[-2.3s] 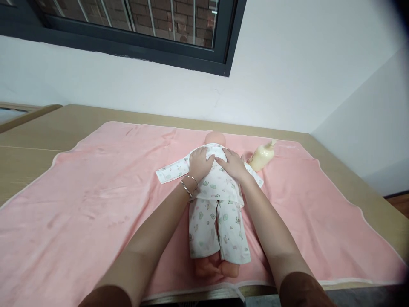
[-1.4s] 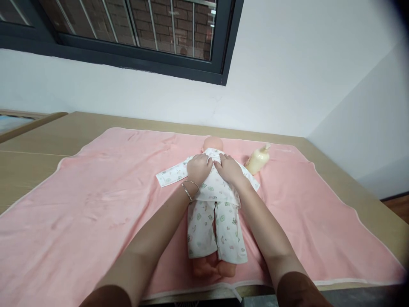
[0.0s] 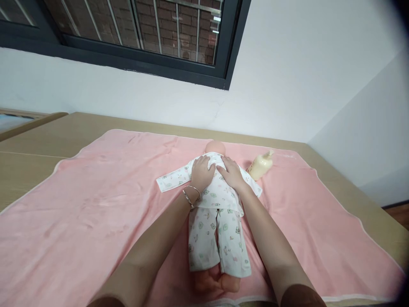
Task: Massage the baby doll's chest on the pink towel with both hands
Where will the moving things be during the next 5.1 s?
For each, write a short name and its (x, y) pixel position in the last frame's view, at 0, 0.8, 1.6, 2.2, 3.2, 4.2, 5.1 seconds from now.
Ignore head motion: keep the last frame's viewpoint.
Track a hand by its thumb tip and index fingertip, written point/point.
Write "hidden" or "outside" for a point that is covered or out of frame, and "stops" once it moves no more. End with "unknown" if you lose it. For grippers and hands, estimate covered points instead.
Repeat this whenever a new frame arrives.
left hand: (213, 164)/(211, 158) (212, 164)/(212, 158) (212, 163)/(211, 158) (213, 163)/(213, 160) (215, 164)/(210, 159) (214, 165)/(211, 158) (207, 157)/(203, 148)

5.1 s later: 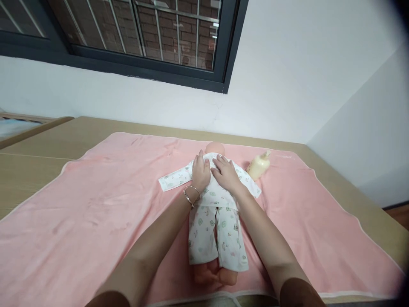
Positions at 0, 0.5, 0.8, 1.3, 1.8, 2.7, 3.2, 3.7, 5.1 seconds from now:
left hand: (206, 157)/(203, 149) (182, 140)/(188, 139) (188, 139)/(193, 138) (224, 149)/(237, 152) (247, 150)/(260, 155) (207, 143)/(224, 145) unknown
right hand: (213, 168)/(211, 158) (214, 175)/(216, 174) (220, 179)/(218, 183) (256, 154)/(249, 152) (265, 162)/(259, 148) (203, 178)/(210, 147) (200, 190)/(200, 151) (204, 196)/(195, 156) (212, 170)/(208, 161)

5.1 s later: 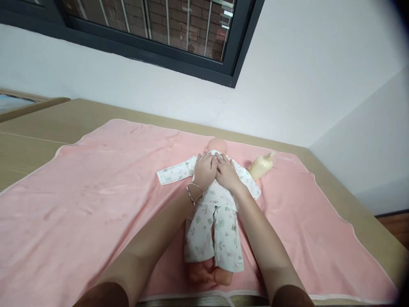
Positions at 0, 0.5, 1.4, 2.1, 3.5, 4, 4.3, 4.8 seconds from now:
left hand: (213, 158)/(217, 157) (214, 163)/(209, 154) (215, 162)/(214, 156) (215, 162)/(214, 161) (214, 163)/(210, 155) (214, 164)/(208, 153) (213, 164)/(207, 154) (213, 163)/(211, 160)
right hand: (213, 167)/(210, 158) (221, 161)/(224, 158) (222, 163)/(223, 156) (221, 165)/(224, 162) (222, 162)/(226, 158) (222, 162)/(224, 156) (222, 163)/(226, 156) (223, 164)/(223, 161)

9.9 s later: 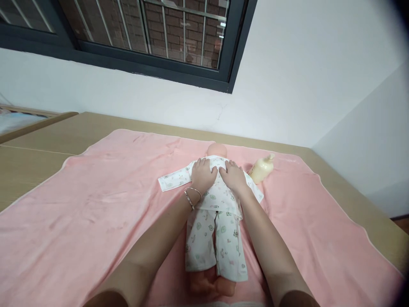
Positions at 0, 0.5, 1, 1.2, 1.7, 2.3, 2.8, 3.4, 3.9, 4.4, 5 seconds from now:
left hand: (213, 167)/(211, 161) (213, 167)/(213, 167) (214, 167)/(213, 161) (214, 167)/(212, 160) (210, 161)/(208, 152) unknown
right hand: (222, 167)/(225, 162) (221, 167)/(224, 169) (221, 168)/(224, 161) (221, 167)/(224, 160) (215, 168)/(215, 160) (216, 168)/(215, 159) (212, 174)/(213, 162) (269, 155)/(265, 143) (272, 164)/(266, 151) (259, 155)/(257, 142) (193, 243)/(204, 179)

